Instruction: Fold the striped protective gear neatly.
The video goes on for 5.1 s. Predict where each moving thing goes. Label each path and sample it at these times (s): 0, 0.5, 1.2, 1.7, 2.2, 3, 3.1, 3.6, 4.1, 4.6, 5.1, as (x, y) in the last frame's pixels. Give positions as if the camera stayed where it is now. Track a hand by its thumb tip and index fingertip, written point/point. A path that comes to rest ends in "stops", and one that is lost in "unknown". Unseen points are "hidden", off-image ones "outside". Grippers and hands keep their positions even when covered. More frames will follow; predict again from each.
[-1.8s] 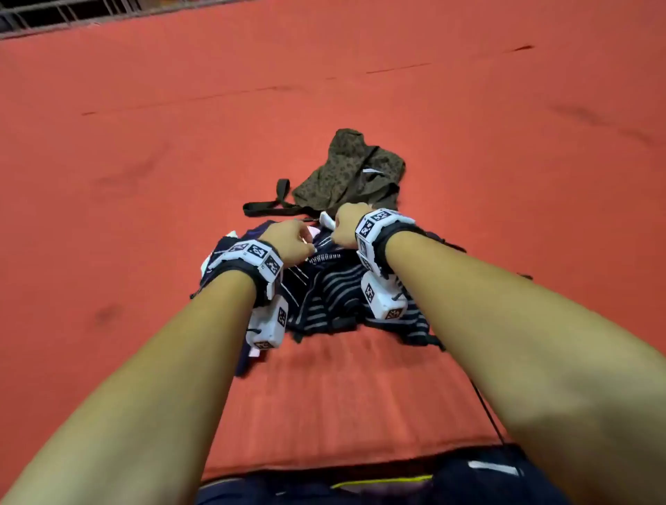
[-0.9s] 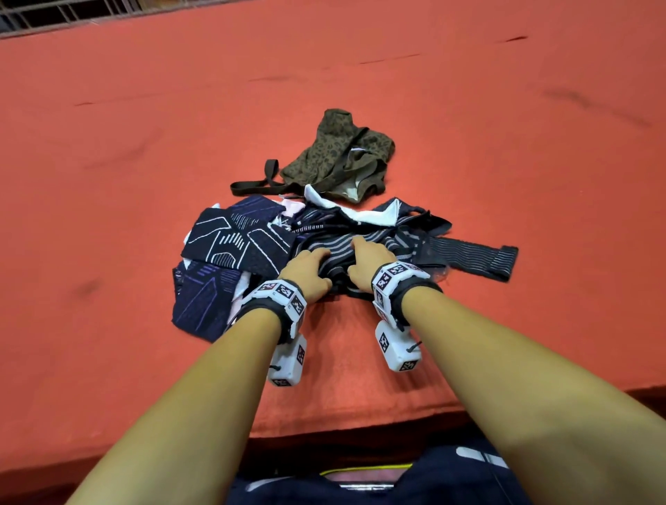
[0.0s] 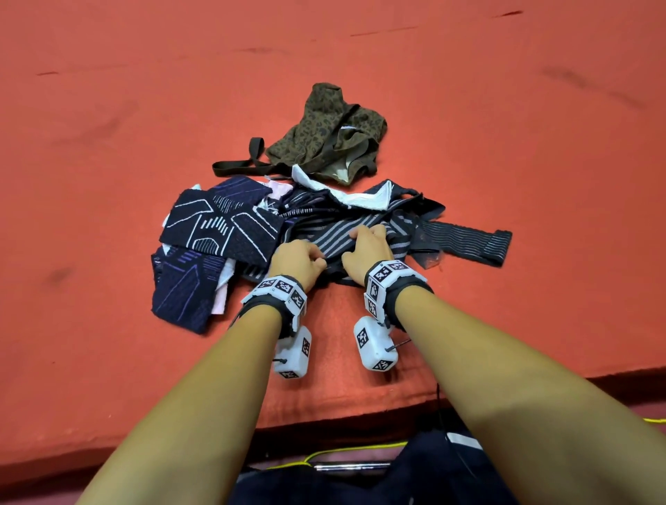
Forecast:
black wrap with grey stripes: (338, 237) (358, 259) (355, 246) (351, 246) (345, 254) (346, 269) (345, 270) (352, 287) (347, 310) (352, 304) (355, 308)
left hand: (319, 260)/(323, 261) (323, 301)/(328, 305) (315, 281)/(321, 283) (320, 300)/(325, 301) (314, 310)/(323, 312) (328, 271)/(325, 252) (329, 276)/(324, 253) (317, 299)/(348, 287) (344, 275)/(351, 267) (342, 279)/(366, 268) (359, 273)/(359, 273)
right hand: (352, 254)/(354, 238) (367, 285)/(369, 296) (336, 280)/(349, 287) (352, 274)/(356, 281) (355, 234)/(350, 256) (343, 293)/(363, 295) (347, 297)/(362, 295) (377, 246)/(376, 239) (354, 292)/(359, 299) (360, 286)/(361, 286) (364, 282)/(364, 279)

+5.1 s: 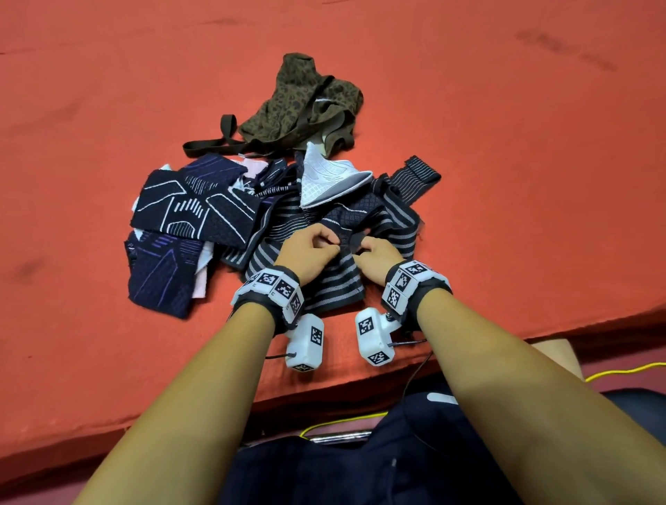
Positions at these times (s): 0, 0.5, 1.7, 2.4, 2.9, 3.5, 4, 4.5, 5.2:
black wrap with grey stripes: (337, 281) (338, 279) (338, 277) (333, 275) (336, 273) (336, 274) (340, 265) (331, 296) (344, 300)
white fabric sleeve: (328, 179) (328, 179) (328, 179) (328, 179) (328, 179) (328, 179) (339, 169) (334, 179) (334, 179)
dark quilted sleeve with thin white lines: (351, 217) (351, 217) (351, 217) (345, 219) (353, 218) (353, 216) (365, 197) (358, 219) (358, 219)
left hand: (339, 246)/(339, 246) (344, 244)/(338, 241) (344, 232)/(347, 234) (340, 233)/(314, 222) (356, 230)/(325, 216) (343, 226)/(327, 216) (351, 195)/(338, 188) (320, 270)/(317, 255) (349, 296)/(342, 290)
right hand: (345, 256)/(345, 253) (339, 258)/(343, 260) (340, 251)/(350, 267) (341, 252)/(341, 262) (344, 251)/(348, 264) (347, 253)/(346, 262) (340, 252)/(341, 264) (382, 261)/(386, 270) (349, 298)/(359, 290)

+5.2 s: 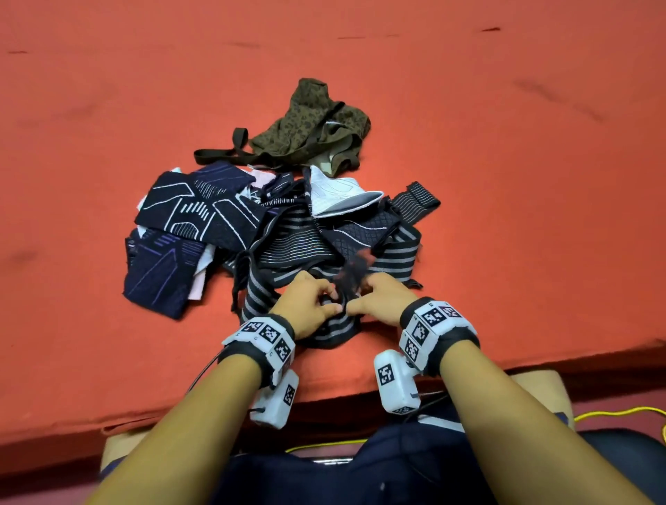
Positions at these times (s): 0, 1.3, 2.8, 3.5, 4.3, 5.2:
black wrap with grey stripes: (338, 312) (333, 289) (328, 285) (318, 290) (322, 304) (313, 311)
left hand: (343, 309)/(337, 304) (312, 289)/(315, 285) (290, 282)/(292, 285) (283, 272)/(278, 271) (302, 293)/(303, 288) (265, 296)/(287, 280)
right hand: (344, 311)/(354, 304) (352, 304)/(358, 289) (383, 295)/(374, 271) (335, 297)/(349, 280) (322, 287)/(318, 270) (309, 311)/(301, 305)

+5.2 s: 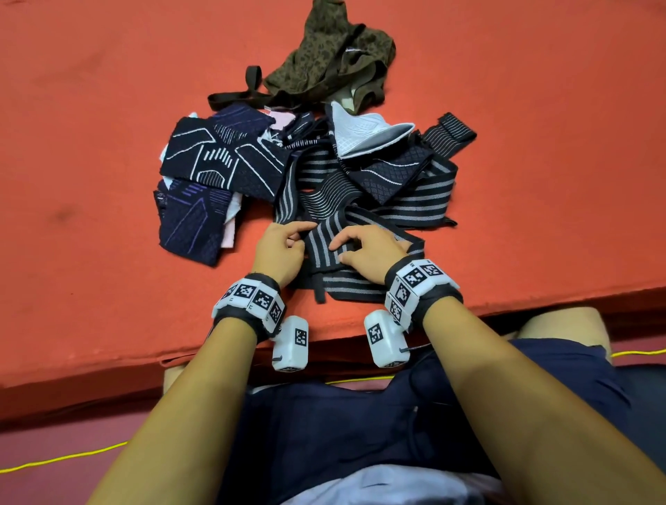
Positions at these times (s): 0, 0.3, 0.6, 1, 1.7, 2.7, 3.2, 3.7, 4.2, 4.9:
black wrap with grey stripes: (343, 255) (346, 254) (345, 249) (340, 244) (350, 256) (357, 252) (345, 243) (343, 238) stops
left hand: (294, 242)/(316, 225) (315, 237)/(310, 225) (319, 246)/(323, 227) (340, 257)/(326, 220) (310, 222)/(318, 230) (314, 230)/(320, 238) (329, 246)/(330, 232) (319, 238)/(323, 229) (319, 238)/(321, 239) (312, 245)/(321, 227)
right hand: (339, 255)/(331, 249) (363, 259)/(346, 255) (350, 246)/(338, 234) (351, 247)/(347, 201) (334, 274)/(325, 260) (363, 253)/(345, 251) (349, 228)/(332, 205) (334, 221)/(329, 191) (333, 213)/(332, 199) (331, 216)/(329, 195)

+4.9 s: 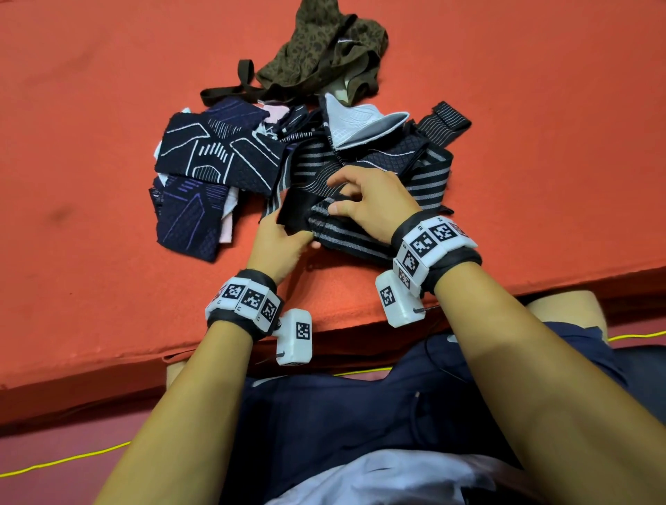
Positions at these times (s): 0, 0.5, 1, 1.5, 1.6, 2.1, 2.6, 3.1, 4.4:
black wrap with grey stripes: (339, 227) (342, 224) (338, 227) (332, 213) (328, 223) (331, 257) (338, 257) (352, 254) (349, 263)
left hand: (310, 237)/(318, 218) (331, 227)/(330, 214) (304, 212)/(310, 196) (289, 237)/(301, 214) (283, 239)/(292, 214) (249, 240)/(261, 218) (299, 268)/(309, 240) (309, 270)/(313, 241) (343, 287)/(334, 239)
right hand: (328, 208)/(326, 186) (336, 196)/(338, 190) (347, 231)/(345, 214) (365, 209)/(360, 195) (359, 228)/(354, 217) (348, 258)/(332, 249) (350, 279)/(333, 236) (384, 269)/(362, 222) (357, 254)/(349, 234)

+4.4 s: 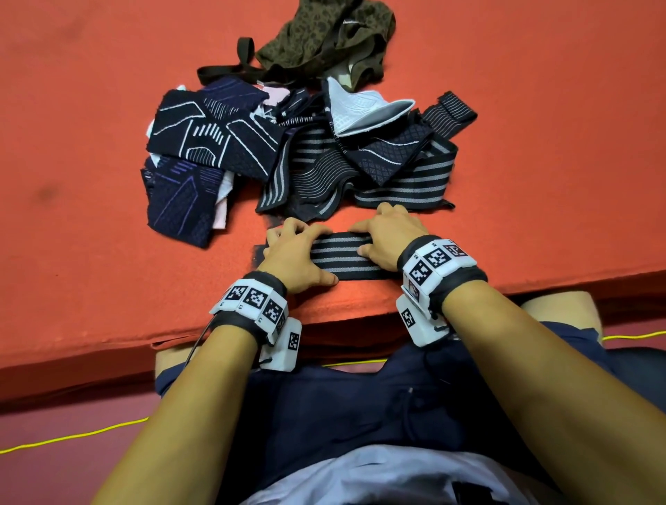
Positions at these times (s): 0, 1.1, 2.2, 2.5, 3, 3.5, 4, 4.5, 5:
black wrap with grey stripes: (346, 255) (360, 248) (351, 250) (351, 251) (350, 249) (353, 249) (361, 249) stops
left hand: (338, 279)/(331, 230) (288, 255)/(285, 239) (300, 258)/(301, 249) (301, 241)/(300, 253) (298, 263)/(281, 243) (301, 253)/(285, 250) (308, 239)/(310, 240) (319, 243)/(311, 236) (331, 250)/(310, 236)
right hand: (355, 246)/(347, 225) (288, 265)/(304, 235) (300, 238)/(306, 232) (305, 235)/(309, 233) (302, 243)/(302, 229) (303, 252)/(309, 240) (321, 251)/(320, 253) (332, 262)/(330, 231) (330, 248)/(346, 226)

